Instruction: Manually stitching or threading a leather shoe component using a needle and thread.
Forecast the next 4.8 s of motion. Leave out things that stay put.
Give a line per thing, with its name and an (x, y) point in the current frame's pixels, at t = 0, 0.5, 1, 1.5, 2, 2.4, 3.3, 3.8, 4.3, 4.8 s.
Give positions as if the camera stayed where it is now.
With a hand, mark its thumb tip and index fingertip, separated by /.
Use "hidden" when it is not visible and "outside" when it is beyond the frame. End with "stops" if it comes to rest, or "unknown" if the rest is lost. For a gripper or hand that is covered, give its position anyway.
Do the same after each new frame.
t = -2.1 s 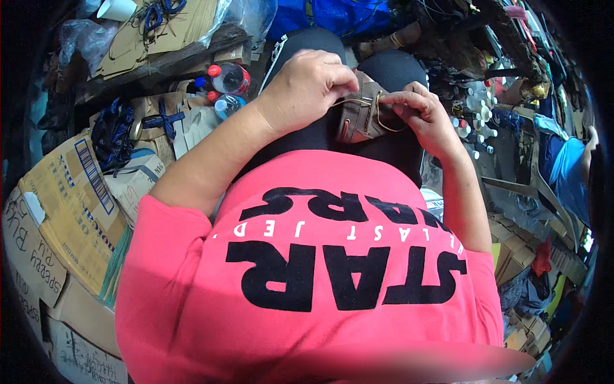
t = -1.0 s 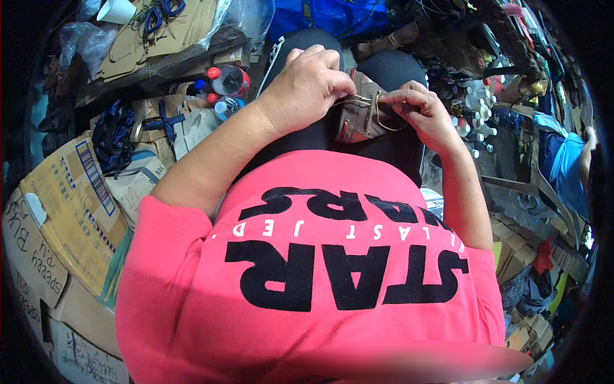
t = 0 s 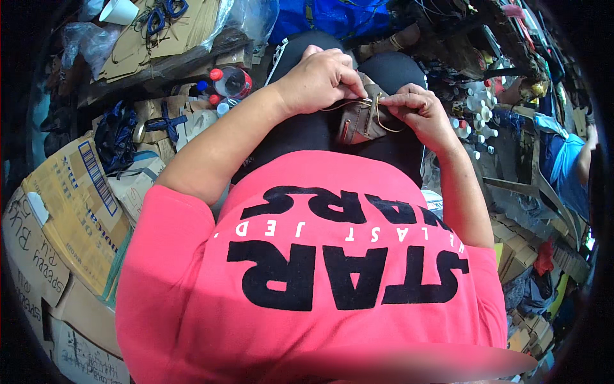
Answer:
tan thread with needles: (377, 107) (372, 106) (373, 103) (368, 109) (352, 85) (365, 93) (401, 123) (391, 131) stops
left hand: (348, 94)/(361, 94) (354, 100)/(356, 91) (345, 98)/(343, 92) (330, 103)/(337, 102) (283, 20)/(291, 28) (282, 41)/(281, 47) (364, 102)/(364, 89) stops
right hand: (393, 112)/(381, 101) (381, 109)/(380, 100) (396, 110)/(401, 107) (394, 113)/(394, 112) (443, 71)/(431, 70) (461, 95)/(458, 94) (425, 109)/(421, 101) (401, 113)/(399, 105) (400, 110)/(398, 103) (394, 110)/(390, 103)

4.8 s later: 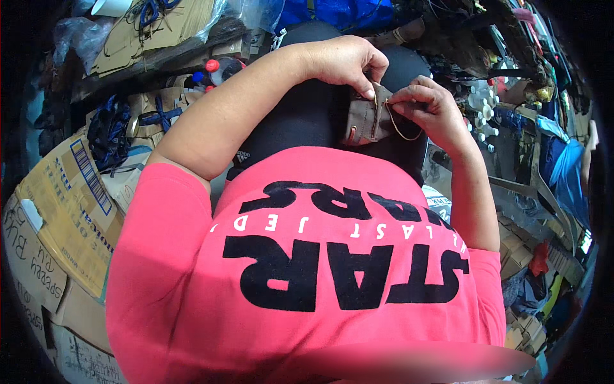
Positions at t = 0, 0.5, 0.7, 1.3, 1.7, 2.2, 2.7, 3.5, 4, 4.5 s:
tan thread with needles: (395, 127) (388, 109) (353, 90) (381, 98) (380, 99) (380, 98) (381, 98) (385, 102) (381, 98) (379, 95)
left hand: (368, 99)/(368, 86) (355, 69)/(360, 50) (286, 52)/(309, 40) (349, 86)/(360, 82) (348, 85)/(359, 82) (348, 85)/(358, 84) (347, 84)/(356, 85) (354, 92)/(361, 91) (344, 85)/(355, 84) (348, 87)/(357, 84)

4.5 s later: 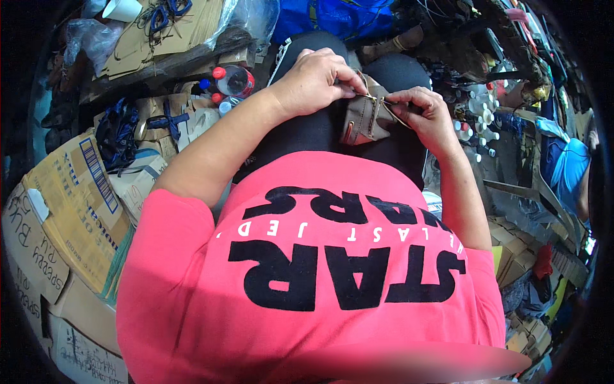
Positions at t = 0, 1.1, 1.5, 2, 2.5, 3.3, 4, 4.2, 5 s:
brown leather shoe upper: (366, 116) (366, 113) (362, 117) (368, 108) (363, 106) (365, 125) (373, 125) stops
tan thread with needles: (379, 101) (376, 99) (376, 103) (363, 91) (363, 91) (370, 110) (410, 127) (419, 115) (393, 110)
left hand: (349, 94)/(357, 90) (346, 93)/(340, 86) (352, 93)/(355, 94) (275, 68)/(273, 68) (265, 27)/(266, 39) (351, 108)/(369, 95) (364, 102)/(371, 88) stops
right hand: (394, 110)/(389, 98) (399, 107)/(404, 105) (393, 105)/(394, 104) (438, 107)/(438, 110) (467, 81)/(461, 88) (393, 118)/(392, 103) (446, 109)/(442, 101) (478, 95)/(473, 87) (406, 118)/(402, 109)

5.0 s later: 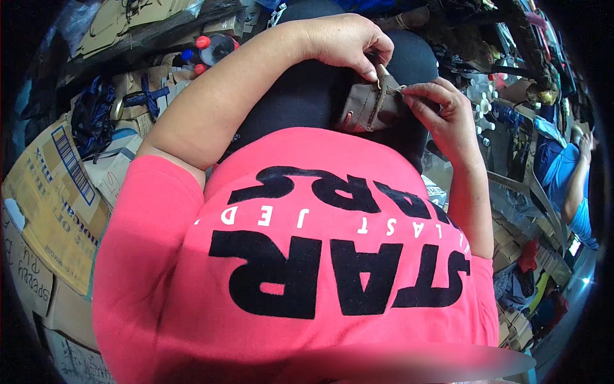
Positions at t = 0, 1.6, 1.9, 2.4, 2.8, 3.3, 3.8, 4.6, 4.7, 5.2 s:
brown leather shoe upper: (373, 104) (362, 89) (362, 86) (363, 80) (363, 83) (365, 84) (364, 80) (362, 79) (360, 80) (359, 83)
tan thread with needles: (397, 90) (346, 72) (366, 70) (367, 67) (369, 71) (371, 71) (366, 65) stops
left hand: (369, 79)/(376, 65) (298, 59)/(329, 41) (342, 61)/(353, 57) (345, 56)/(356, 55) (349, 65)/(357, 63) (351, 64)/(361, 61) (346, 45)/(359, 42) (346, 53)/(353, 45) (344, 59)/(352, 52) (355, 62)/(358, 54)
right hand: (411, 101)/(407, 91) (395, 90)/(386, 76) (397, 84)/(381, 73) (396, 82)/(381, 72) (387, 83)/(378, 73) (384, 83)/(383, 70) (385, 79)/(387, 73) (382, 84)/(380, 73) (381, 84)/(380, 73) (372, 74)/(374, 71)

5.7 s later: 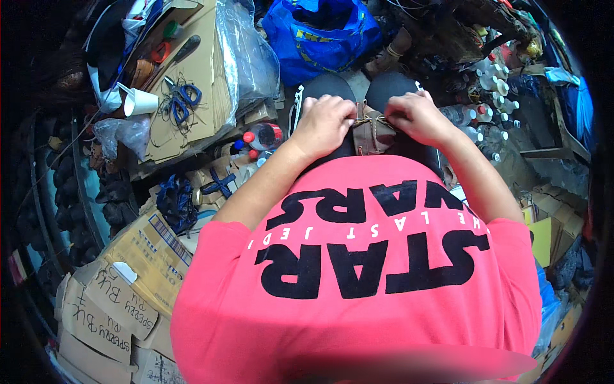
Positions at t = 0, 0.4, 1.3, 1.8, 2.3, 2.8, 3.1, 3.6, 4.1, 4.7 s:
tan thread with needles: (370, 120) (370, 124) (370, 114) (388, 130) (392, 126) (394, 130) (395, 127) (372, 130) (385, 130) (386, 132)
left hand: (351, 121)/(351, 116) (333, 124)/(338, 123) (353, 113)/(366, 97) (371, 130)/(373, 117) (373, 129)/(377, 117) (373, 129)/(377, 117) (373, 129)/(378, 117) (347, 110)/(363, 97) (359, 130)/(362, 126) (362, 132)/(367, 129)
right hand: (390, 121)/(392, 118) (409, 122)/(409, 120) (385, 117)/(376, 104) (402, 121)/(393, 106) (405, 134)/(403, 127) (405, 130)/(400, 123) (400, 126)/(395, 121) (398, 137)/(393, 130) (410, 128)/(390, 123) (401, 130)/(389, 124)

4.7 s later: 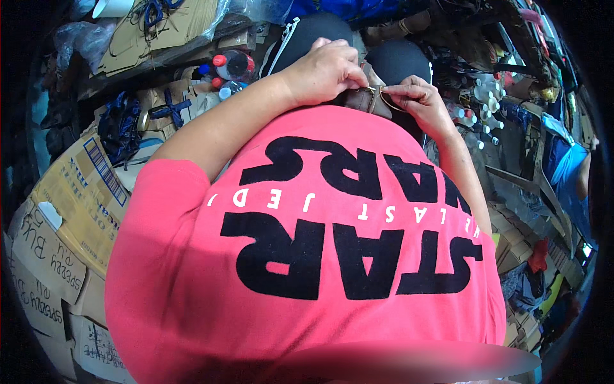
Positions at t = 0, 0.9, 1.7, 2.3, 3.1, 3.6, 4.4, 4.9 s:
tan thread with needles: (381, 94) (377, 82) (388, 78) (397, 76) (370, 77) (391, 64) (366, 66) (373, 81)
left hand: (356, 85)/(363, 84) (364, 82)/(365, 75) (357, 77)/(362, 78) (379, 66)/(376, 69) (284, 21)/(290, 18) (406, 39)/(408, 28) (359, 46)/(362, 41) (354, 73)/(361, 69)
right hand: (394, 98)/(385, 88) (383, 87)/(383, 81) (390, 89)/(388, 87) (469, 66)/(459, 65) (461, 76)/(453, 76) (432, 47)/(429, 35) (369, 86)/(373, 77) (380, 106)/(380, 98)

